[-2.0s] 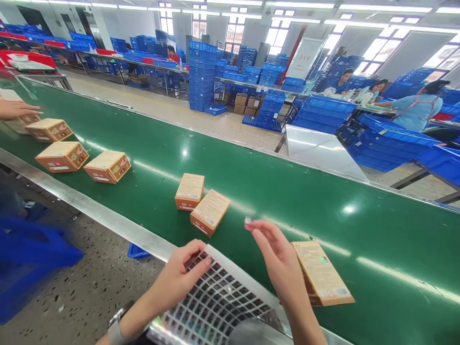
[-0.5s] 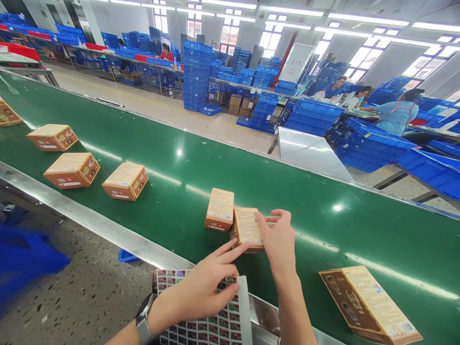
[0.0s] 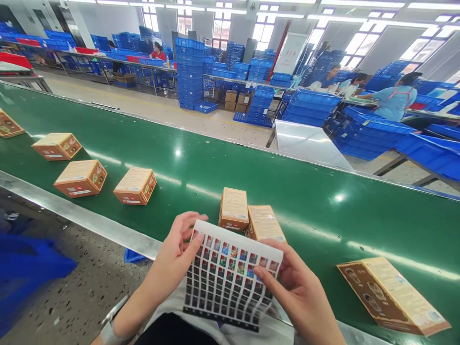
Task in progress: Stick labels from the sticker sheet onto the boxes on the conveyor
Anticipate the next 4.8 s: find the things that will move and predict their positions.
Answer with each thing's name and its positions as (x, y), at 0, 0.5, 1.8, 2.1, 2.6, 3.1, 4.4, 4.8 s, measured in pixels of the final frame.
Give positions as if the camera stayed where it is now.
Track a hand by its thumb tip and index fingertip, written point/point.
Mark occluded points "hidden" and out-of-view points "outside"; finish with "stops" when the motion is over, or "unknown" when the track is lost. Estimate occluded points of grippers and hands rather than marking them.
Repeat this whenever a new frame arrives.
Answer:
sticker sheet: (230, 275) (230, 308) (245, 321) (244, 306) (253, 308) (267, 316) (248, 321) (231, 312)
small holographic sticker: hidden hidden hidden (335, 244) (319, 221) (331, 227) hidden hidden
left hand: (201, 230)/(199, 218) (249, 270)/(247, 279) (263, 276)/(262, 286) (276, 269)/(273, 278) (293, 268)/(285, 274) (310, 276)/(308, 282) (269, 280)/(262, 289) (254, 288)/(249, 292)
right hand: (255, 268)/(256, 246) (260, 280)/(256, 275) (294, 289)/(274, 285) (332, 246)/(330, 253) (313, 217)/(322, 227) (325, 224)/(335, 233) (297, 285)/(282, 284) (282, 219)/(277, 221)

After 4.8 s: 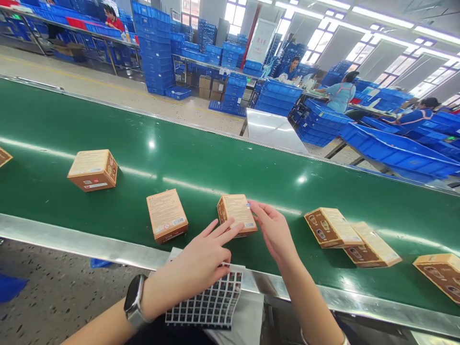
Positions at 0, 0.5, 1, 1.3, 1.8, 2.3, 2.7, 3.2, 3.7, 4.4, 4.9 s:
sticker sheet: (207, 295) (219, 300) (231, 300) (253, 296) (220, 313) (217, 317) (219, 307) (235, 313) (241, 312) (240, 318) (231, 303)
small holographic sticker: (249, 204) (258, 207) hidden hidden hidden hidden hidden hidden hidden hidden hidden
left hand: (228, 269)/(223, 273) (242, 270)/(236, 276) (254, 272)/(248, 279) (261, 289)/(259, 292) (232, 275)/(225, 287) (234, 288)/(232, 289) (237, 276)/(234, 286) (258, 293)/(255, 297) (267, 287)/(262, 292) (255, 278)/(249, 275) (242, 257)/(235, 262)
right hand: (250, 203)/(247, 206) (259, 206)/(257, 210) (268, 206)/(278, 210) (290, 211)/(292, 212) (254, 273)/(244, 267) (254, 278)/(245, 282) (263, 278)/(246, 276) (283, 220)/(279, 229) (288, 224)/(288, 230) (266, 261)/(259, 260) (264, 245)/(258, 250)

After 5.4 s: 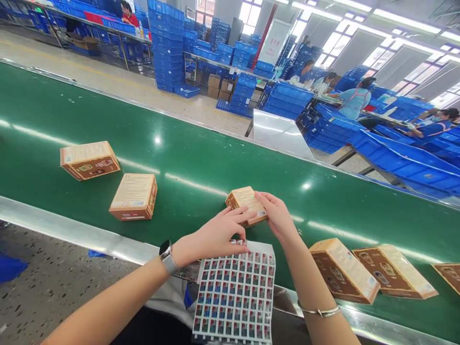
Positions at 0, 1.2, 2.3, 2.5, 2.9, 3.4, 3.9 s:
sticker sheet: (236, 293) (219, 303) (201, 294) (203, 298) (213, 304) (214, 292) (210, 300)
small holographic sticker: hidden hidden (229, 207) (233, 213) (245, 216) hidden hidden
left hand: (248, 252)/(240, 253) (240, 265)/(236, 261) (210, 274)/(208, 284) (213, 274)/(211, 287) (224, 278)/(223, 290) (227, 271)/(228, 273) (218, 277)/(215, 278)
right hand: (253, 192)/(251, 196) (248, 255)/(243, 248) (229, 205)/(229, 211) (232, 209)/(236, 219) (242, 212)/(251, 216) (234, 272)/(235, 282) (230, 270)/(226, 277)

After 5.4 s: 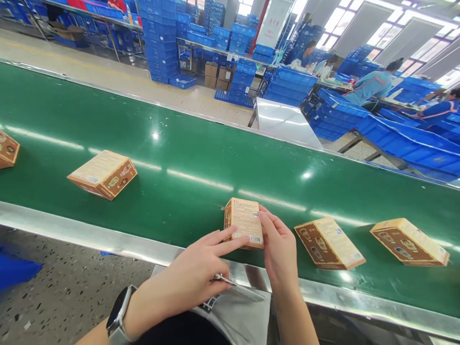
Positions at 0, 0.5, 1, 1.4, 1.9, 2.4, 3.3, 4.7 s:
sticker sheet: (226, 287) (248, 293) (258, 294) (253, 304) (242, 294) (236, 290) (227, 296) (253, 288)
small holographic sticker: (256, 214) (270, 220) (286, 224) (286, 224) (286, 224) (286, 224) hidden hidden
small holographic sticker: hidden hidden hidden hidden hidden hidden (233, 170) (261, 215)
left hand: (225, 285)/(221, 292) (244, 289)/(237, 299) (260, 287)/(258, 293) (246, 271)/(248, 283) (245, 276)/(248, 277) (237, 255)/(232, 274) (225, 257)/(204, 270) (250, 291)/(244, 293)
right hand: (261, 213)/(257, 212) (272, 217)/(270, 222) (300, 224)/(298, 219) (262, 270)/(258, 277) (260, 266)/(253, 269) (257, 257)/(244, 255) (222, 198)/(230, 172) (261, 214)/(262, 221)

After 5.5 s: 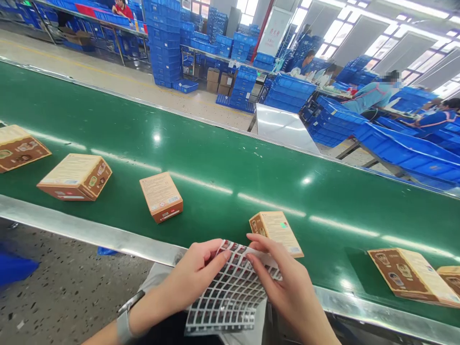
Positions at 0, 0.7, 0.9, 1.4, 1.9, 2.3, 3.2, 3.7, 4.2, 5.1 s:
sticker sheet: (229, 287) (203, 284) (198, 285) (210, 296) (221, 297) (228, 272) (205, 277) (203, 295) (212, 289) (225, 299)
small holographic sticker: hidden hidden (215, 194) (220, 196) (230, 201) hidden hidden hidden hidden hidden
small holographic sticker: hidden hidden hidden hidden hidden hidden hidden hidden (236, 208) (259, 210)
left hand: (234, 250)/(225, 270) (197, 235)/(198, 253) (194, 238)/(197, 251) (214, 246)/(218, 257) (226, 253)/(230, 266) (214, 240)/(208, 261) (203, 250)/(203, 264) (206, 253)/(207, 266) (213, 265)/(215, 277) (235, 279)/(236, 293)
right hand: (250, 255)/(244, 239) (233, 230)/(232, 235) (219, 192)/(217, 197) (217, 194)/(221, 203) (231, 198)/(238, 203) (247, 214)/(245, 214) (213, 237)/(205, 235) (218, 249)/(210, 255) (237, 205)/(235, 207) (261, 206)/(271, 211)

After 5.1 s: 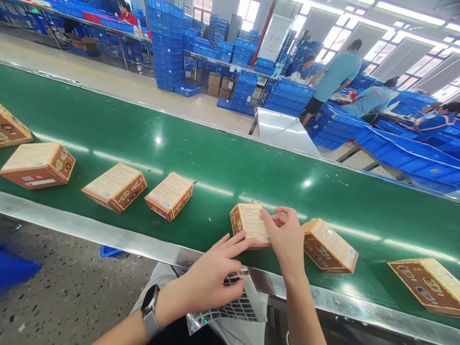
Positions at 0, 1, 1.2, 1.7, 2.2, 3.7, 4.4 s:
sticker sheet: (229, 302) (206, 297) (197, 295) (208, 284) (216, 293) (222, 320) (221, 315)
small holographic sticker: (262, 213) (296, 228) (296, 228) (296, 228) (296, 228) hidden hidden
small holographic sticker: hidden (234, 186) (221, 177) (234, 201) (244, 205) hidden hidden
left hand: (238, 281)/(239, 295) (209, 251)/(199, 268) (201, 252)/(191, 269) (213, 249)/(211, 260) (226, 256)/(222, 269) (236, 284)/(237, 287) (230, 272)/(221, 284)
right hand: (263, 209)/(273, 214) (231, 204)/(233, 192) (221, 189)/(221, 181) (235, 196)/(235, 203) (243, 202)/(241, 208) (239, 283)/(237, 286) (259, 275)/(245, 275)

